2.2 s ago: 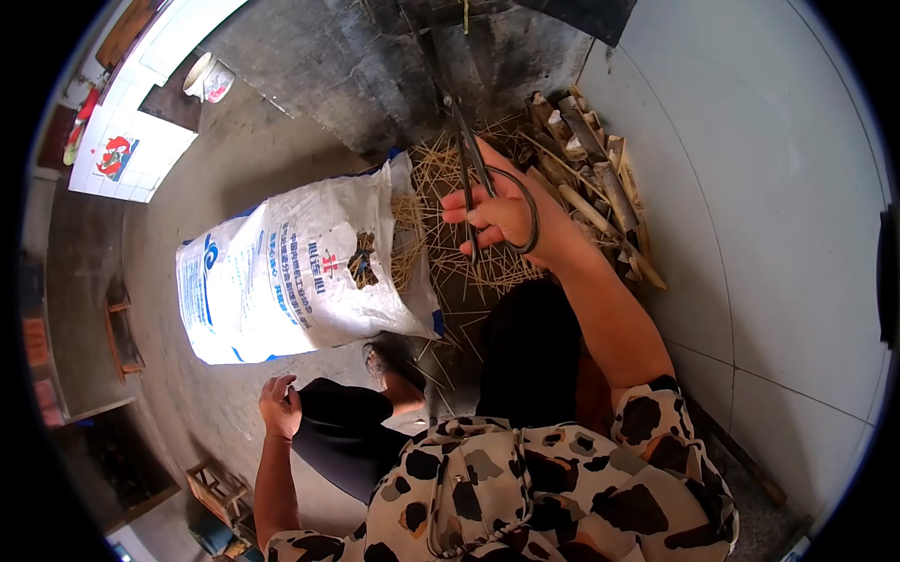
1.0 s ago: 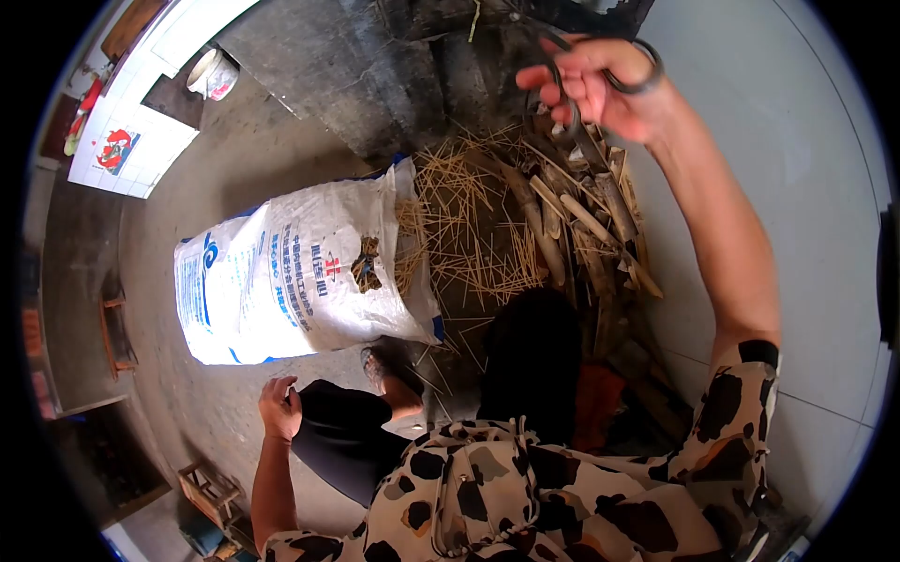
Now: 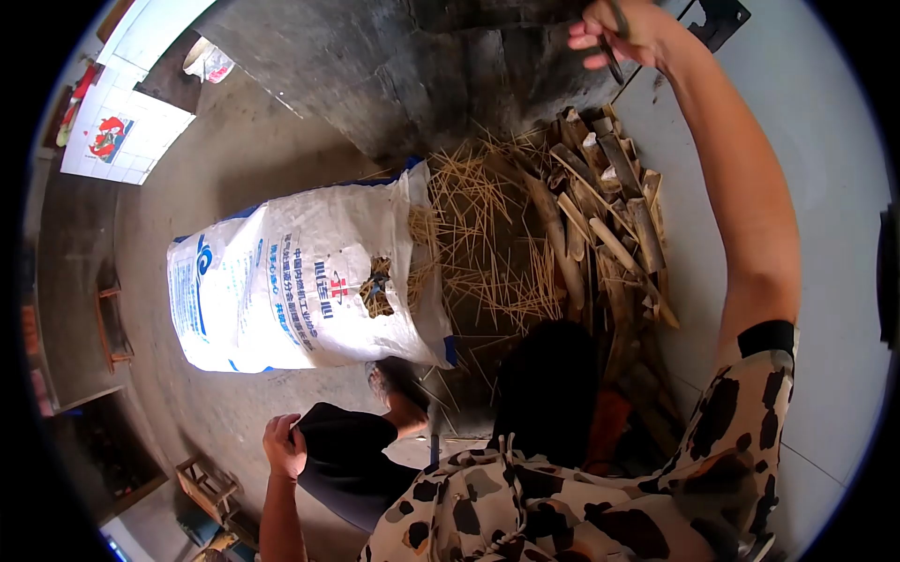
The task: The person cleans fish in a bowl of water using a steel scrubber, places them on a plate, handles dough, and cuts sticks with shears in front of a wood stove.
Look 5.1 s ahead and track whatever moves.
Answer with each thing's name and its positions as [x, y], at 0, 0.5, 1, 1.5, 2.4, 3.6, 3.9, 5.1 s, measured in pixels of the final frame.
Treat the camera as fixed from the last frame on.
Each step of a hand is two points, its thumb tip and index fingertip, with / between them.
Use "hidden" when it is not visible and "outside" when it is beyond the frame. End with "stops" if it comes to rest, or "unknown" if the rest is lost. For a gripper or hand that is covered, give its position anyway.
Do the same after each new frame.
long black iron fire tongs: [605, 21] [638, 64] [605, 88] [622, 92] [505, 21] [576, 152] [590, 182] [499, 37]
left hand: [293, 429]/[295, 420] [299, 423]/[303, 413] [304, 423]/[308, 414] [303, 425]/[306, 416] [300, 427]/[304, 419] [312, 403]/[317, 395] [325, 386]/[330, 378] [295, 420]/[299, 412]
right hand: [581, 25]/[570, 4] [708, 191]/[649, 100] [630, 196]/[598, 113] [657, 222]/[640, 132] [495, 35]/[473, 41] [609, 306]/[571, 202] [601, 314]/[586, 228] [471, 56]/[467, 71]

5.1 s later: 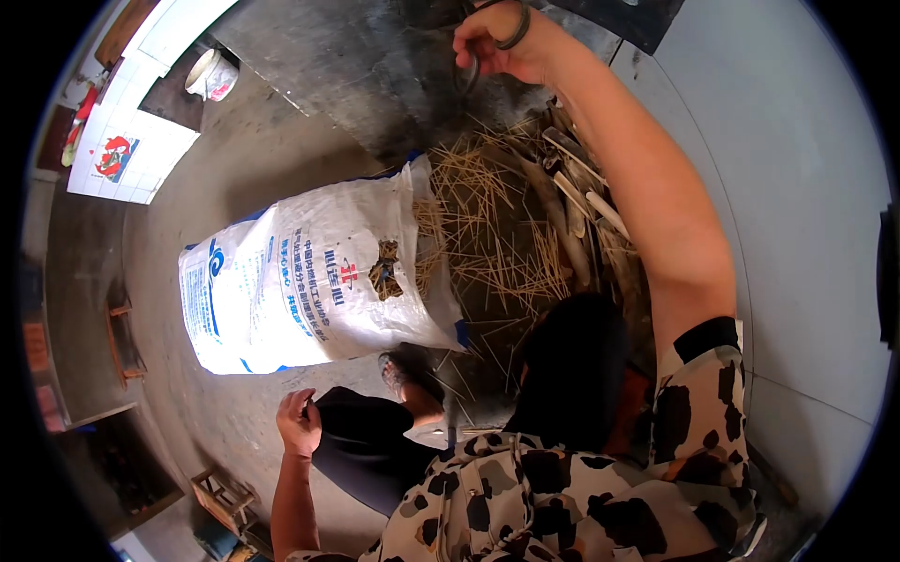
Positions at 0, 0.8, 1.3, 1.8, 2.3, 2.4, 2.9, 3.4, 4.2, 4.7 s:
long black iron fire tongs: [475, 20] [539, 20] [533, 12] [521, 15] [492, 14] [478, 10] outside [580, 116] [480, 351] [439, 319]
left hand: [307, 403]/[311, 394] [311, 397]/[315, 389] [309, 398]/[313, 390] [310, 397]/[315, 389] [312, 396]/[317, 389] [313, 395]/[318, 388] [312, 395]/[317, 388] [318, 386]/[323, 378] [315, 378]/[318, 371] [303, 392]/[307, 386]
right hand: [454, 37]/[452, 50] [550, 71]/[540, 38] [509, 33]/[512, 37] [505, 9]/[502, 16] [461, 41]/[460, 58] [449, 43]/[449, 56] [527, 26]/[505, 26] [638, 241]/[594, 163] [526, 413]/[506, 371] [462, 359]/[447, 339]

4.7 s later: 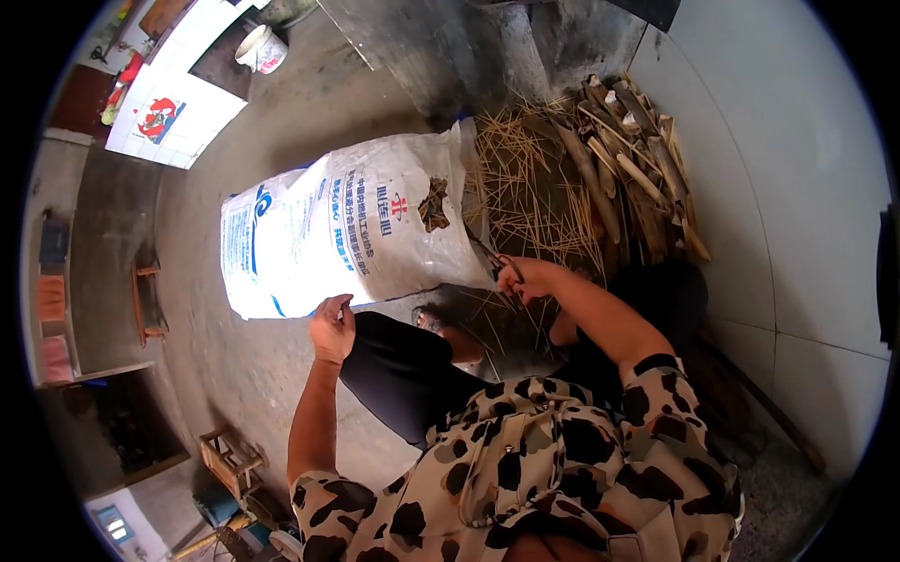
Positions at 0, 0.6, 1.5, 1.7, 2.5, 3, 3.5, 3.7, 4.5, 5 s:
long black iron fire tongs: [481, 253] [473, 237] [560, 274] [559, 288] [495, 280] [575, 303] [557, 242] [550, 256] [564, 217] [568, 204]
right hand: [501, 291]/[487, 275] [485, 263]/[483, 253] [570, 312]/[565, 306] [576, 344]/[569, 311] [509, 310]/[507, 305] [600, 344]/[593, 335] [570, 272]/[562, 272] [564, 297]/[550, 282] [592, 243]/[562, 237] [591, 226]/[563, 224]

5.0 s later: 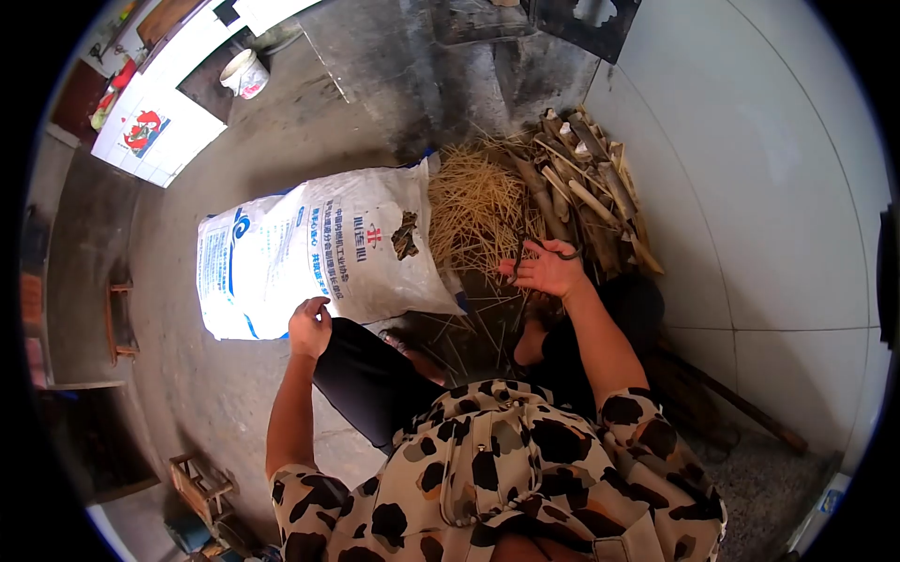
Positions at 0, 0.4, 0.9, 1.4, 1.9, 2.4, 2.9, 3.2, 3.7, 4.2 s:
long black iron fire tongs: [523, 225] [523, 235] [515, 251] [493, 286] [518, 247] [518, 268] [521, 272] [537, 266] [585, 230] [575, 113]
bunch of thin bamboo sticks: hidden hidden hidden hidden [479, 232] [473, 224] [475, 200] [476, 174] [521, 92] [538, 12]
right hand: [544, 242]/[520, 243] [536, 255]/[534, 256] [533, 276]/[529, 281] [517, 317]/[498, 299] [546, 252]/[527, 256] [545, 298]/[527, 287] [531, 322]/[520, 290] [550, 333]/[538, 303] [593, 321]/[589, 268] [568, 190]/[564, 152]

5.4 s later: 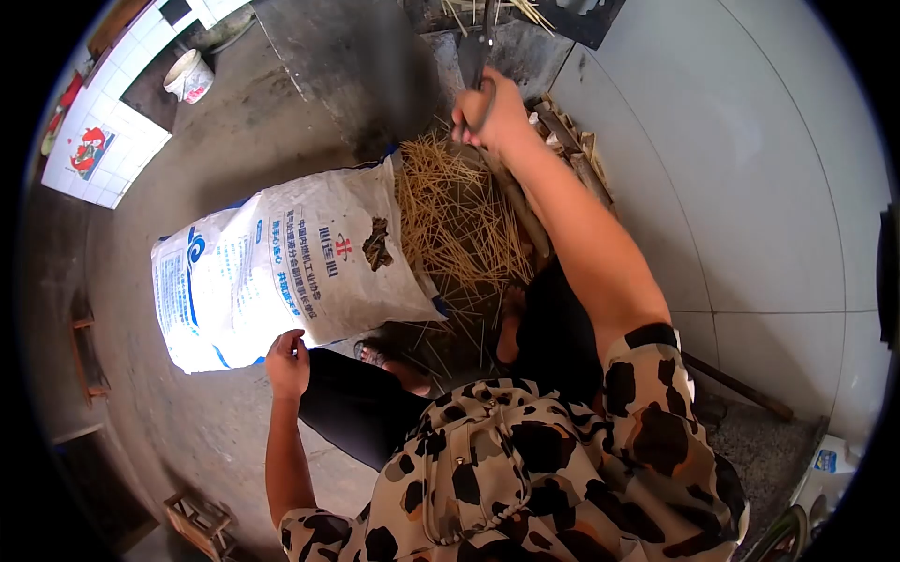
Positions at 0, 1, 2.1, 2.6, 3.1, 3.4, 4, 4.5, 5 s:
long black iron fire tongs: [487, 42] [451, 14] [532, 190] [514, 312] [514, 317] [515, 315] [552, 297] [554, 293] [544, 294]
left hand: [297, 342]/[300, 334] [295, 344]/[297, 337] [305, 340]/[307, 332] [309, 337]/[311, 329] [312, 333]/[315, 324] [317, 329]/[320, 320] [338, 310]/[340, 302] [331, 314]/[333, 306] [319, 322]/[320, 314]
right hand: [461, 88]/[457, 82] [439, 5]/[438, 13] [558, 261]/[542, 215] [535, 328]/[511, 318] [540, 337]/[513, 324] [536, 321]/[514, 318] [590, 307]/[553, 303] [588, 303]/[560, 302] [557, 305]/[552, 306]

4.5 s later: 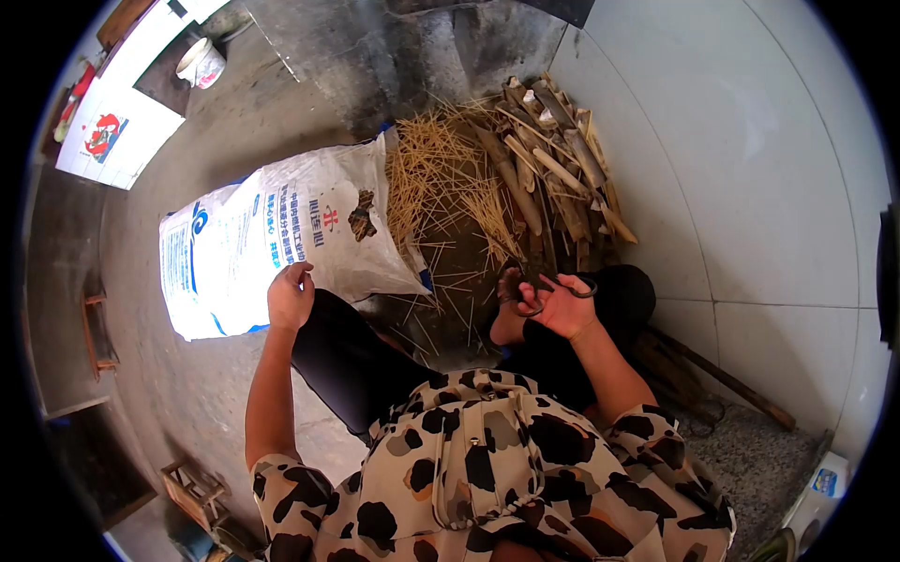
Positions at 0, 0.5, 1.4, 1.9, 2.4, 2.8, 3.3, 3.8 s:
long black iron fire tongs: [527, 264] [515, 264] [526, 253] [545, 133] [441, 7] outside outside outside
bunch of thin bamboo sticks: [492, 222] [477, 218] [447, 126] outside outside outside outside outside
left hand: [305, 276]/[308, 269] [294, 285]/[297, 277] [290, 288]/[292, 281] [291, 289]/[292, 281] [288, 292]/[289, 285] [272, 310]/[275, 303] stops
right hand: [564, 277]/[535, 274] [529, 277]/[524, 277] [554, 350]/[546, 282] [550, 250]/[559, 173] [426, 57]/[447, 27] outside outside [540, 16]/[485, 0]

